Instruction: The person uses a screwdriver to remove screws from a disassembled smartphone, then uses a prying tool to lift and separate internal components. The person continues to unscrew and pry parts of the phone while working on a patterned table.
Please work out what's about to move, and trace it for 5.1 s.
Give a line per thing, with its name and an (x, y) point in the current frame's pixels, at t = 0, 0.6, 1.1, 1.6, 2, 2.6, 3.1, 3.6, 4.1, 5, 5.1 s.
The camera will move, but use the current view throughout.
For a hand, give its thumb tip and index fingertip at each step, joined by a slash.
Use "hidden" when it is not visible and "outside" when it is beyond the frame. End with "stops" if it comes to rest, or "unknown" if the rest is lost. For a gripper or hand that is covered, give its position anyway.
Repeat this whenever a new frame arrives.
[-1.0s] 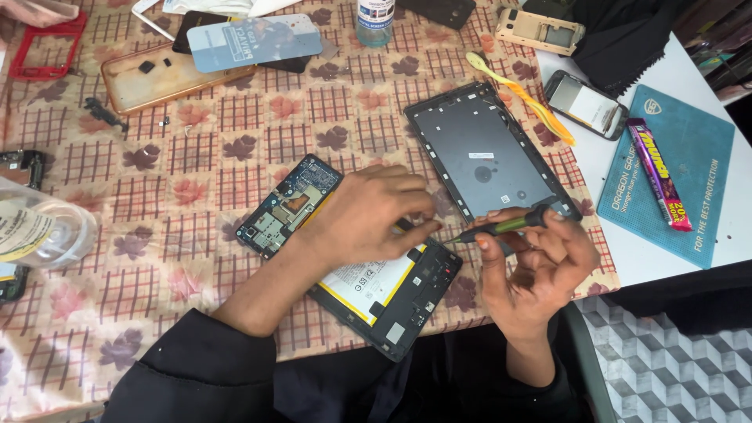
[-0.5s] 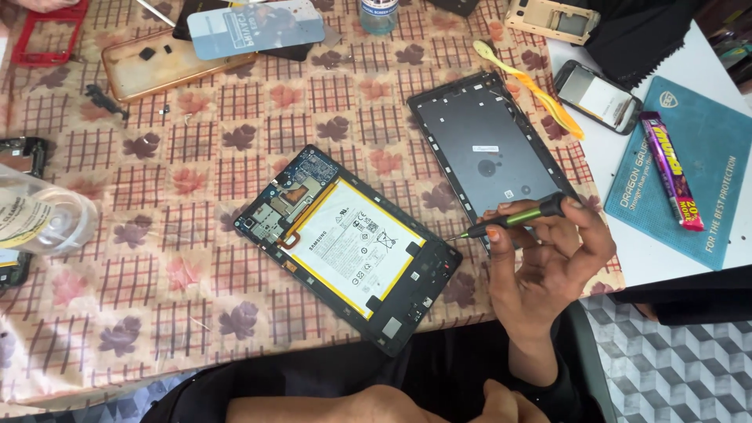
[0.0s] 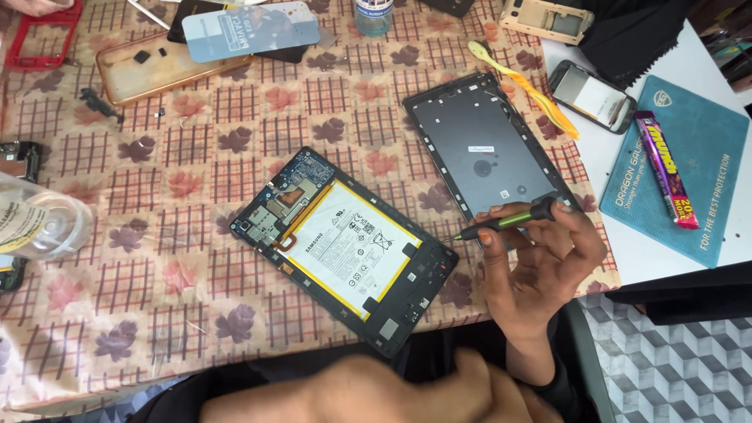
green and black precision screwdriver: (508, 221) (503, 226) (492, 229) (492, 229) (489, 224) (497, 246) (496, 238) (494, 238) (507, 231) (578, 243) (571, 249)
left hand: (496, 389)/(508, 379) (414, 192)/(424, 173) (415, 198)/(427, 175) (427, 217)/(427, 209) (427, 228)/(427, 217) (427, 236)/(435, 225) (423, 238)/(435, 228) (422, 241)/(435, 232) (429, 248)/(431, 238) (453, 167)/(466, 146) (442, 175)/(455, 156)
right hand: (488, 230)/(558, 211) (483, 236)/(548, 215) (467, 241)/(531, 219) (467, 242)/(530, 221) (464, 240)/(526, 214) (473, 252)/(541, 233) (471, 253)/(541, 230) (466, 255)/(530, 227) (486, 247)/(555, 221) (556, 250)/(671, 260) (542, 255)/(651, 251)

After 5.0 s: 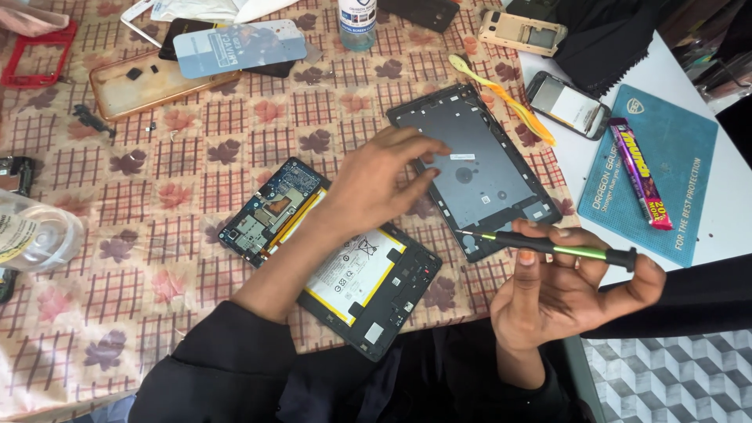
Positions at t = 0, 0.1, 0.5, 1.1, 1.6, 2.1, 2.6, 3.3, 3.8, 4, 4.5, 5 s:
green and black precision screwdriver: (550, 246) (543, 251) (487, 273) (483, 271) (483, 272) (448, 281) (457, 275) (474, 275) (488, 268) (495, 266) (560, 262) (472, 283)
left hand: (432, 176)/(444, 156) (422, 184)/(433, 166) (429, 236)/(441, 211) (422, 258)/(442, 226) (420, 261)/(440, 224) (416, 276)/(439, 229) (416, 277)/(441, 231) (416, 278)/(430, 244) (413, 280)/(425, 264) (414, 285)/(429, 268) (451, 225)/(463, 201) (429, 196)/(441, 173)
right hand: (530, 253)/(636, 259) (517, 258)/(616, 250) (470, 282)/(527, 259) (463, 282)/(520, 255) (466, 282)/(522, 255) (439, 306)/(457, 278) (450, 296)/(484, 262) (462, 302)/(514, 262) (479, 283)/(538, 255) (488, 279)/(553, 254) (536, 267)/(633, 264) (460, 300)/(524, 268)

